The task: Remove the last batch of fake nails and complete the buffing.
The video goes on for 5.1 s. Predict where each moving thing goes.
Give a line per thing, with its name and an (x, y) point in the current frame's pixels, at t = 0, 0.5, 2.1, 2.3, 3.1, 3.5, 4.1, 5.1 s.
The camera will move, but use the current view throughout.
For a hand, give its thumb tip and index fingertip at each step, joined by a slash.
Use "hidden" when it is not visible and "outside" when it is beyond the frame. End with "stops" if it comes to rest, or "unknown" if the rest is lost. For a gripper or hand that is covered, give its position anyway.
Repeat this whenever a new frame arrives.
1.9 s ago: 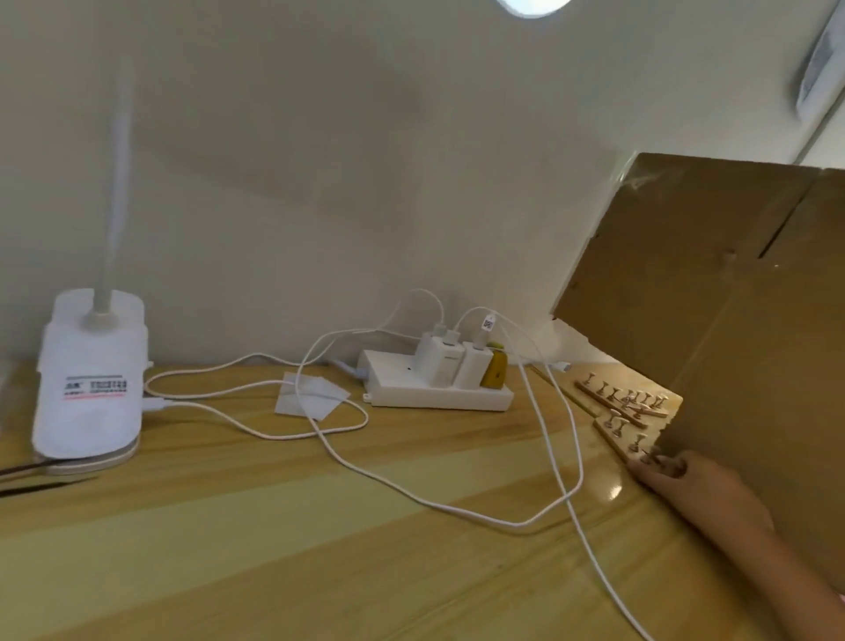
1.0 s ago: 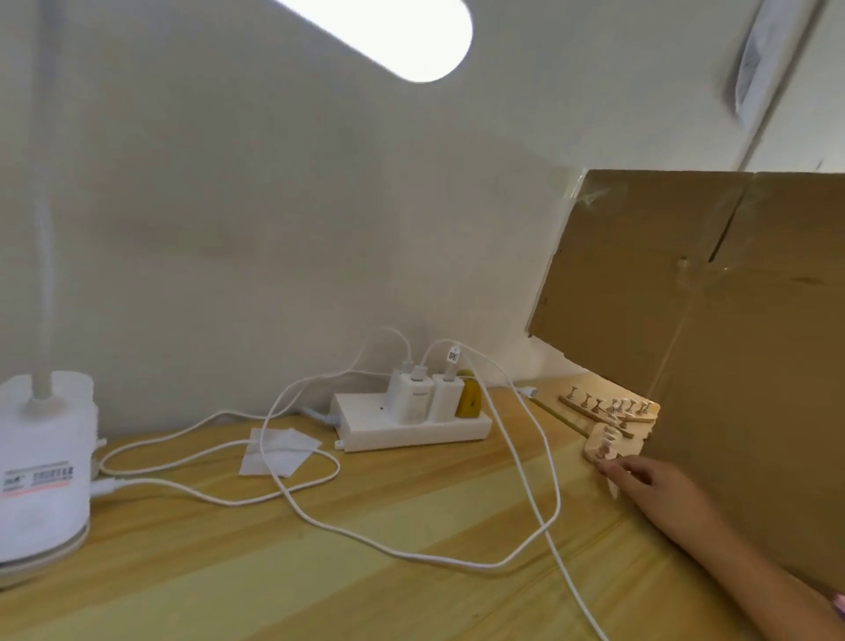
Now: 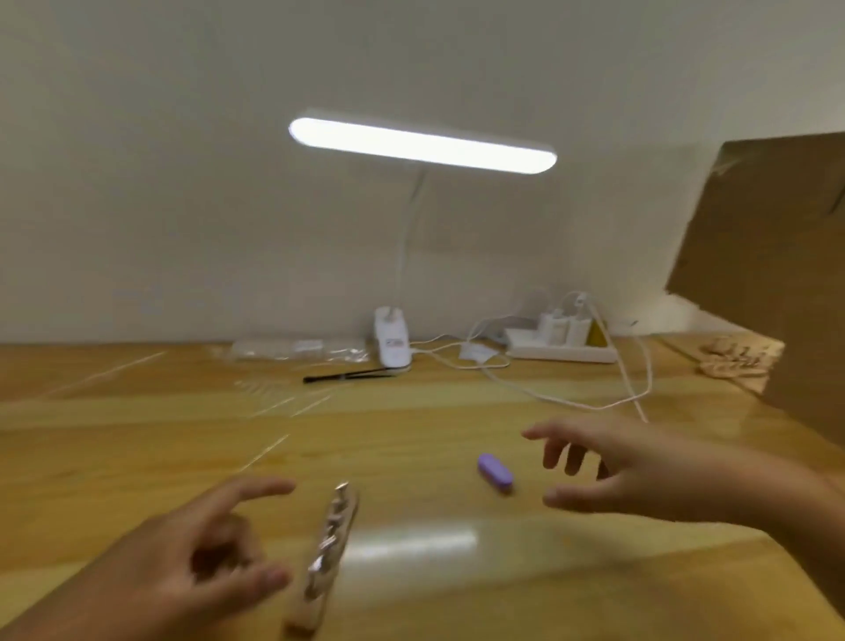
wooden nail stand with metal pegs: (325, 555) (386, 536) hidden hidden hidden hidden (403, 541) (403, 541)
purple and pink nail buffer: (495, 470) (510, 450) hidden hidden hidden hidden hidden (523, 471)
strip of clear fake nails: hidden (90, 379) (90, 379) (90, 379) hidden hidden hidden (338, 569)

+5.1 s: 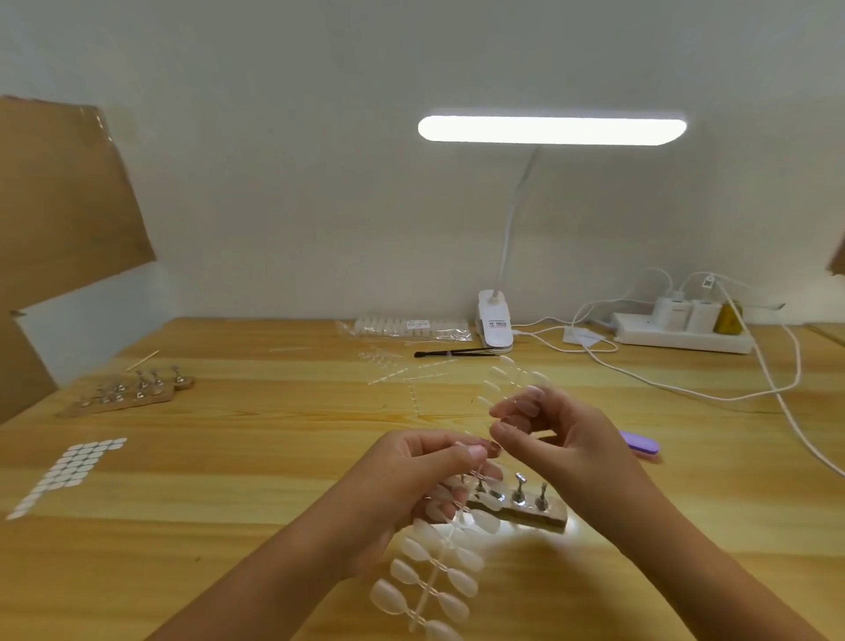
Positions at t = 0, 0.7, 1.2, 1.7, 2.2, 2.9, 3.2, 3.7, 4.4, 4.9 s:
strip of clear fake nails: (465, 502) (419, 396) (453, 395) (496, 428) (474, 427) (512, 408) (477, 472) (484, 446) (483, 460) (474, 453)
left hand: (488, 457)/(504, 455) (400, 386)/(399, 385) (457, 422)/(454, 410) (552, 525)/(513, 428) (500, 408)/(494, 388) (340, 349)/(399, 404) (460, 440)/(461, 427) (466, 451)/(471, 440) (476, 455)/(473, 454) (470, 447)/(473, 451)
right hand: (489, 434)/(488, 417) (477, 470)/(465, 436) (520, 402)/(516, 399) (526, 400)/(534, 405) (513, 418)/(494, 413) (508, 447)/(508, 431) (487, 477)/(471, 459) (511, 443)/(500, 418) (543, 425)/(525, 419) (511, 453)/(511, 435)

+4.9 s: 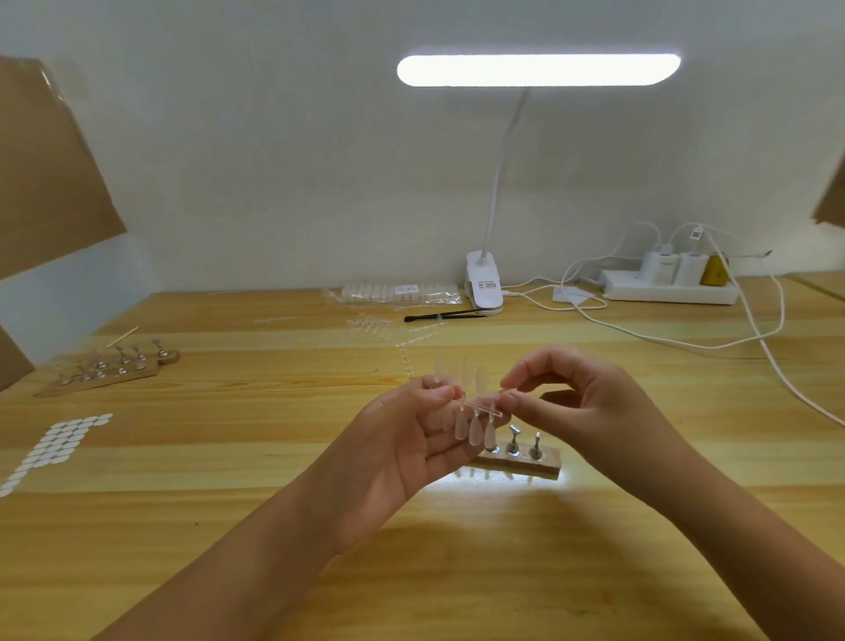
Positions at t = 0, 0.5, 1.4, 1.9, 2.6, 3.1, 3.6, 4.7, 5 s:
strip of clear fake nails: (469, 404) (451, 402) (453, 403) (461, 402) (483, 429) (488, 428) (479, 420) (446, 400) (464, 425)
clear fake nail tip: hidden (548, 412) (536, 424) (537, 430) (537, 435) stops
left hand: (464, 398)/(467, 402) (445, 382)/(455, 381) (447, 389)/(449, 383) (460, 390)/(460, 395) (468, 420)/(471, 418) (484, 423)/(487, 421) (466, 402)/(471, 404) (449, 386)/(447, 387) (461, 410)/(463, 409)
right hand: (505, 403)/(504, 386) (551, 426)/(549, 411) (534, 433)/(538, 422) (528, 439)/(528, 424) (499, 422)/(509, 415) (519, 389)/(491, 407) (504, 415)/(497, 401) (509, 436)/(508, 426) (527, 389)/(506, 378)

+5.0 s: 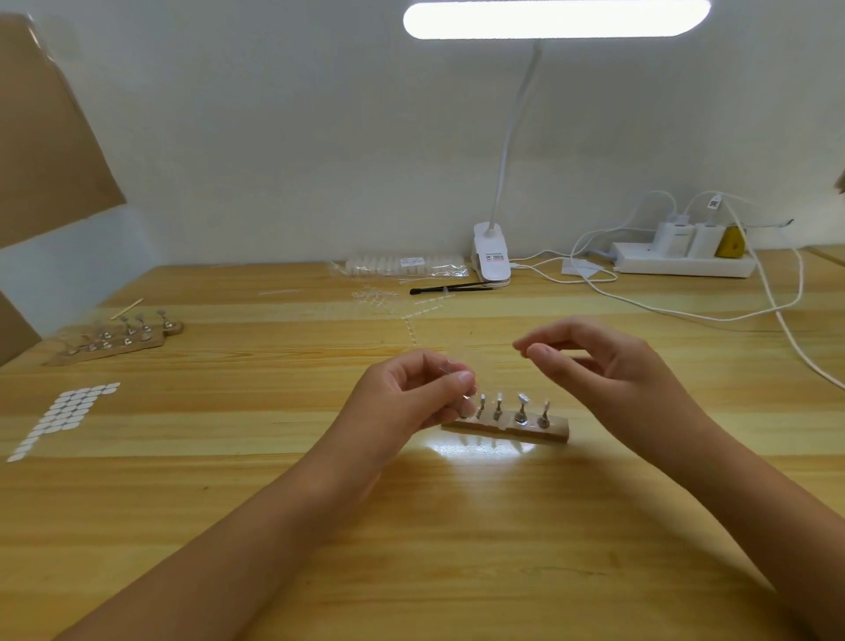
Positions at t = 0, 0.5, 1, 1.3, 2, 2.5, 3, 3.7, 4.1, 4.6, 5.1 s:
strip of clear fake nails: (473, 393) (494, 397) (492, 400) (476, 390) (436, 355) (403, 348) (402, 349) (503, 416) (503, 409) (509, 410) (500, 412)
clear fake nail tip: hidden hidden hidden hidden (517, 355) (501, 392) (498, 397) hidden hidden hidden hidden
left hand: (470, 378)/(471, 377) (478, 381)/(488, 383) (478, 378)/(491, 385) (477, 372)/(484, 373) (436, 339)/(444, 339) (408, 333)/(415, 336) (409, 333)/(416, 336) (486, 394)/(503, 384) (482, 384)/(504, 377) (482, 388)/(505, 381) (479, 383)/(503, 384)
right hand: (538, 355)/(516, 345) (487, 391)/(499, 388) (506, 375)/(509, 362) (509, 376)/(505, 360) (525, 368)/(506, 342) (500, 401)/(512, 388) (493, 408)/(507, 400) (496, 386)/(505, 381) (499, 371)/(500, 376) (509, 372)/(499, 377) (512, 370)/(489, 379)

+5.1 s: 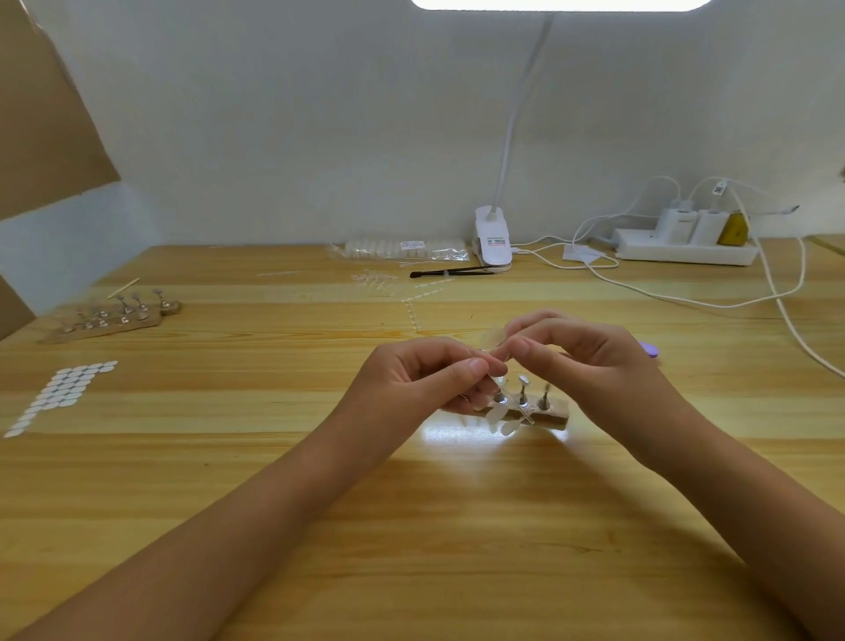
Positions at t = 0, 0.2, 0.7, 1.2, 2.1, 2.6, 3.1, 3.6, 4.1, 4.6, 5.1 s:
wooden nail stand with metal pegs: (510, 410) (510, 410) (510, 410) (510, 410) (510, 410) (510, 410) (510, 410) (510, 410) (498, 405) stops
strip of clear fake nails: (503, 391) (501, 392) (383, 302) (451, 338) (495, 403) (384, 391) hidden hidden hidden hidden hidden
clear fake nail tip: hidden hidden (484, 372) (524, 422) stops
clear fake nail tip: hidden hidden hidden hidden hidden (530, 325) (501, 347) (473, 367) (481, 359) (462, 373) (465, 380)
left hand: (482, 361)/(507, 364) (484, 362)/(504, 366) (379, 297)/(400, 295) (433, 314)/(460, 313) (482, 366)/(497, 370) (382, 362)/(381, 360) (494, 354)/(507, 365) (468, 361)/(480, 383) (484, 401)/(471, 382) (475, 386)/(469, 390) (476, 389)/(470, 385)
right hand: (516, 349)/(492, 359) (510, 366)/(492, 361) (487, 383)/(491, 367) (491, 360)/(485, 347) (515, 361)/(503, 372) (540, 336)/(530, 305) (506, 351)/(482, 329) (480, 376)/(460, 351) (485, 375)/(477, 349) (463, 385)/(466, 368) (467, 390)/(462, 338)

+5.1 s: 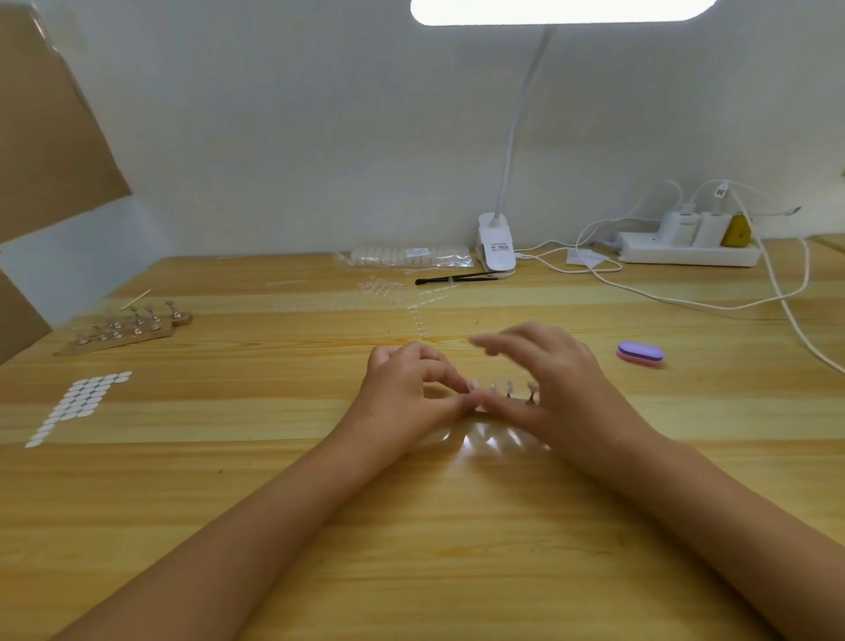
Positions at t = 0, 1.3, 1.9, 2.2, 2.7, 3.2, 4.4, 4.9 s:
wooden nail stand with metal pegs: (504, 404) (530, 476) stops
purple and pink nail buffer: (640, 353) (638, 357) (539, 338) (534, 346) (520, 359) (511, 359) (522, 374) (521, 372)
clear fake nail tip: (471, 386) (529, 413) (493, 349) (485, 344) (492, 356) (487, 362) (493, 362) (496, 358)
left hand: (483, 394)/(476, 391) (533, 423)/(533, 416) (505, 361)/(503, 353) (496, 359)/(495, 349) (494, 359)/(498, 347) (501, 359)/(494, 354) (499, 370)/(506, 349) (495, 364)/(507, 347)
right hand: (474, 395)/(468, 345) (629, 367)/(621, 347) (542, 360)/(521, 320) (541, 352)/(516, 330) (528, 365)/(511, 339) (515, 376)/(508, 345) (525, 366)/(493, 342) (524, 365)/(498, 346)

